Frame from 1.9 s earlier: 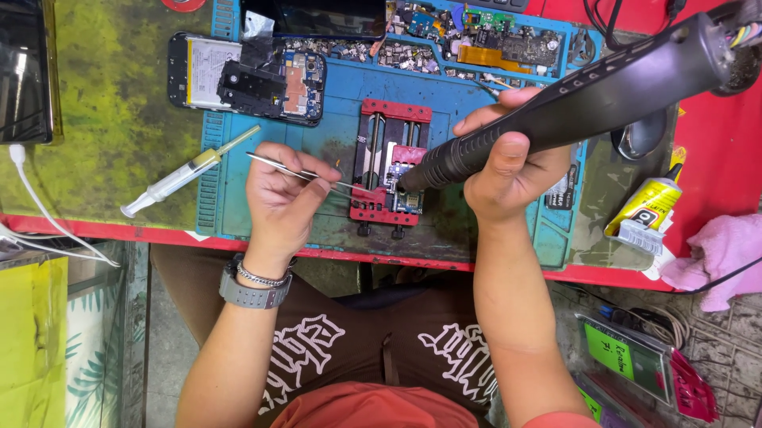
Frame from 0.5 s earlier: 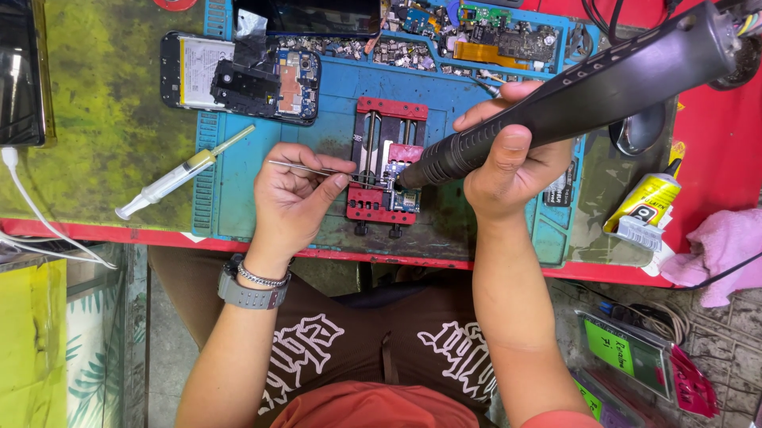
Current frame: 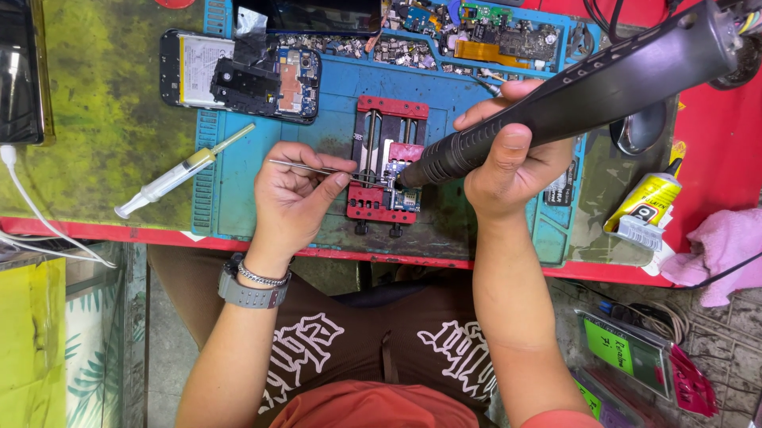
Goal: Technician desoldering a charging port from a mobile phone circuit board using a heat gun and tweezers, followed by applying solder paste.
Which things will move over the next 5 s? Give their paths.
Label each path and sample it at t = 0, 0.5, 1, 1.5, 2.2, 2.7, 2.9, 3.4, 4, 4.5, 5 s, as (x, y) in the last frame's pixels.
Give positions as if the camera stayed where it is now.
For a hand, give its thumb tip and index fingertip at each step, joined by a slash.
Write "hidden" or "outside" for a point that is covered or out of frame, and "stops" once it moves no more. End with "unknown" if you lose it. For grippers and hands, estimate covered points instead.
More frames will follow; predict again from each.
black hot air gun: (577, 99) (578, 98) (577, 96) (576, 97) (577, 97) (576, 98) (576, 98) (583, 95) (564, 76) (547, 87) (554, 85)
metal tweezers: (327, 171) (327, 173) (328, 179) (329, 178) (329, 179) (329, 180) (329, 180) (314, 173) (303, 228) (279, 261) (269, 273)
left hand: (347, 175)/(318, 165) (342, 178)/(314, 168) (341, 183)/(313, 177) (341, 183)/(311, 179) (342, 183)/(312, 179) (341, 183)/(311, 179) (341, 182)/(310, 178) (328, 176)/(294, 169) (295, 228)/(281, 218) (272, 248)/(265, 229) (258, 254)/(249, 232)
right hand: (524, 127)/(509, 87) (518, 130)/(510, 96) (516, 130)/(507, 94) (515, 130)/(506, 94) (514, 130)/(505, 95) (515, 131)/(507, 95) (514, 130)/(508, 97) (528, 121)/(515, 88) (588, 72)/(533, 57) (591, 73)/(533, 58) (597, 72)/(539, 56)

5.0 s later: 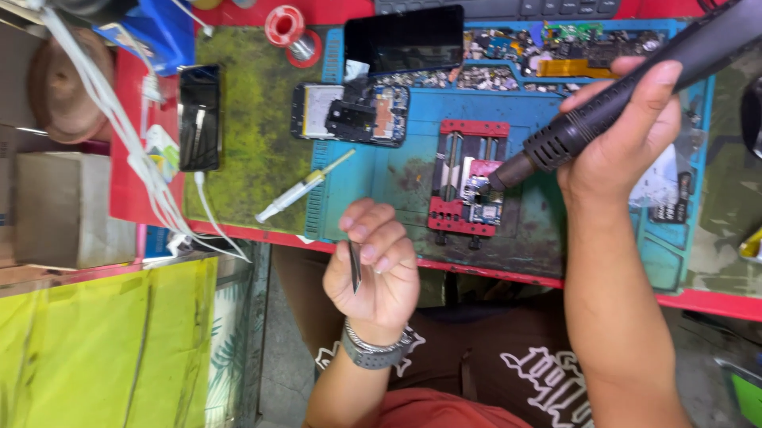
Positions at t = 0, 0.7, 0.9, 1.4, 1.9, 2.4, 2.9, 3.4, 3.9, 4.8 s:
black hot air gun: (631, 96) (619, 102) (609, 105) (612, 109) (618, 107) (682, 92) (675, 94) (674, 94) (674, 94) (630, 122)
metal tweezers: (355, 264) (395, 195) (392, 194) (389, 192) (391, 191) (373, 178) (380, 175) (377, 176) (377, 175) (408, 221)
left hand: (347, 248)/(342, 231) (406, 197)/(378, 193) (405, 196)/(376, 191) (404, 194)/(375, 189) (405, 194)/(377, 189) (386, 177)/(358, 176) (392, 174)/(367, 172) (388, 175)/(361, 173) (386, 174)/(359, 174) (417, 226)/(394, 216)
right hand: (675, 79)/(616, 70) (600, 113)/(590, 94) (596, 115)/(590, 95) (589, 121)/(582, 100) (603, 115)/(584, 97) (715, 94)/(680, 65) (715, 94)/(674, 62) (708, 90)/(663, 63) (705, 91)/(661, 62) (655, 117)/(608, 95)

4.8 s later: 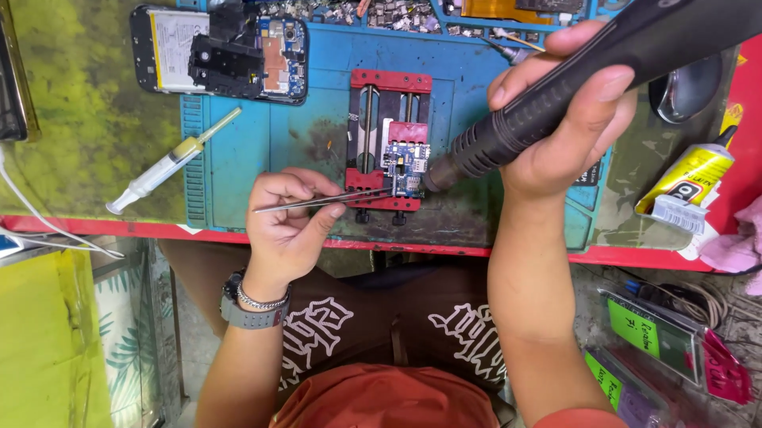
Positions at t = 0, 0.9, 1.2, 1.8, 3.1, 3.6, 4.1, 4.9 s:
black hot air gun: (583, 83) (593, 74) (609, 67) (668, 53) hidden hidden hidden hidden
metal tweezers: (321, 201) (114, 248) hidden hidden hidden hidden (147, 347) (254, 362)
solder paste syringe: (157, 174) (157, 174) (159, 177) (221, 217) hidden hidden (246, 311) (324, 324)
translucent needle cap: (221, 124) (221, 124) (222, 127) (262, 151) hidden hidden (316, 238) (549, 181)
left hand: (334, 206)/(302, 197) (105, 229)/(145, 211) (174, 191)/(148, 157) (240, 230)/(225, 213) unknown
right hand: (619, 80)/(556, 44) (688, 54)/(609, 9) (673, 56)/(610, 9) (709, 53)/(657, 5) unknown

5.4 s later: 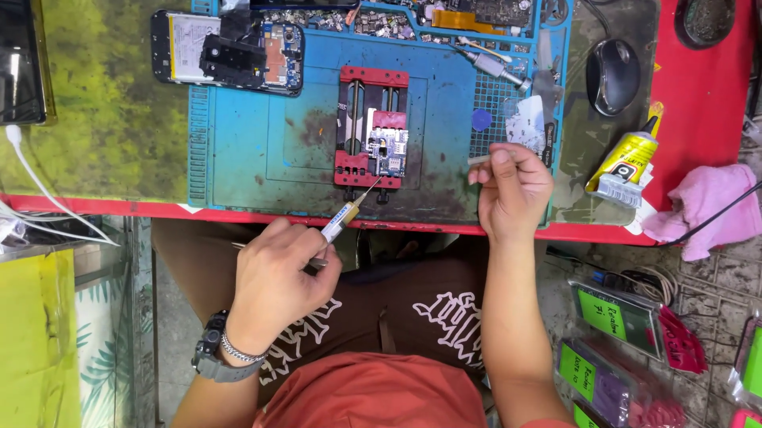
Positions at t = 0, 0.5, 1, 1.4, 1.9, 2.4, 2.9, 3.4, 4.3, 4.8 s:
solder paste syringe: (332, 228) (336, 224) (338, 224) (337, 223) (337, 223) (337, 222) (332, 224) (325, 222) (338, 269) (329, 232)
translucent needle cap: (480, 159) (480, 159) (479, 159) (480, 159) (479, 159) (479, 160) (479, 160) (479, 159) (437, 199) (459, 173)
left hand: (328, 248)/(314, 265) (331, 246)/(320, 262) (331, 243)/(324, 257) (330, 242)/(322, 258) (330, 241)/(322, 259) (330, 242)/(323, 258) (326, 244)/(317, 260) (323, 241)/(307, 263) (336, 285)/(328, 276) (330, 245)/(325, 233)
right hand: (499, 153)/(495, 148) (497, 153)/(494, 147) (497, 153)/(493, 147) (496, 153)/(493, 147) (496, 153)/(493, 147) (496, 154)/(492, 148) (495, 153)/(492, 148) (495, 154)/(492, 148) (456, 194)/(447, 190) (472, 175)/(469, 167)

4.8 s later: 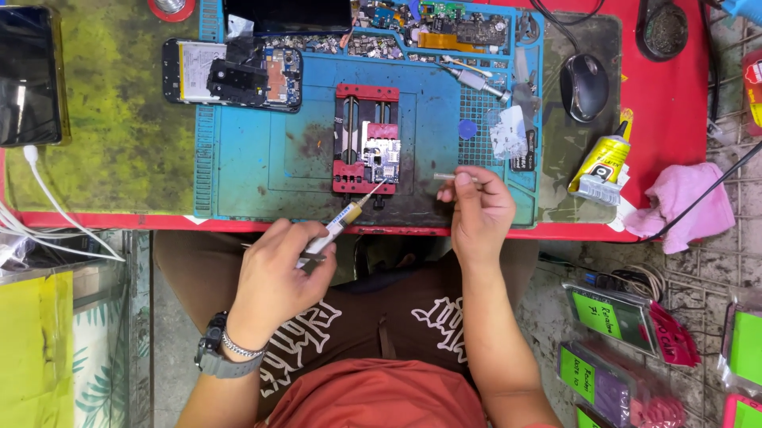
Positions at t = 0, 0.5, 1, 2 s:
solder paste syringe: (330, 233) (333, 227) (328, 229) (344, 260)
translucent needle cap: (449, 177) (444, 180) (445, 182) (391, 231)
left hand: (331, 246)/(326, 234) (331, 242)/(331, 231) (322, 245)/(325, 240) (340, 273)/(342, 273)
right hand: (461, 178)/(458, 171) (455, 180)/(454, 173) (455, 182)/(454, 175) (400, 220)/(396, 224)

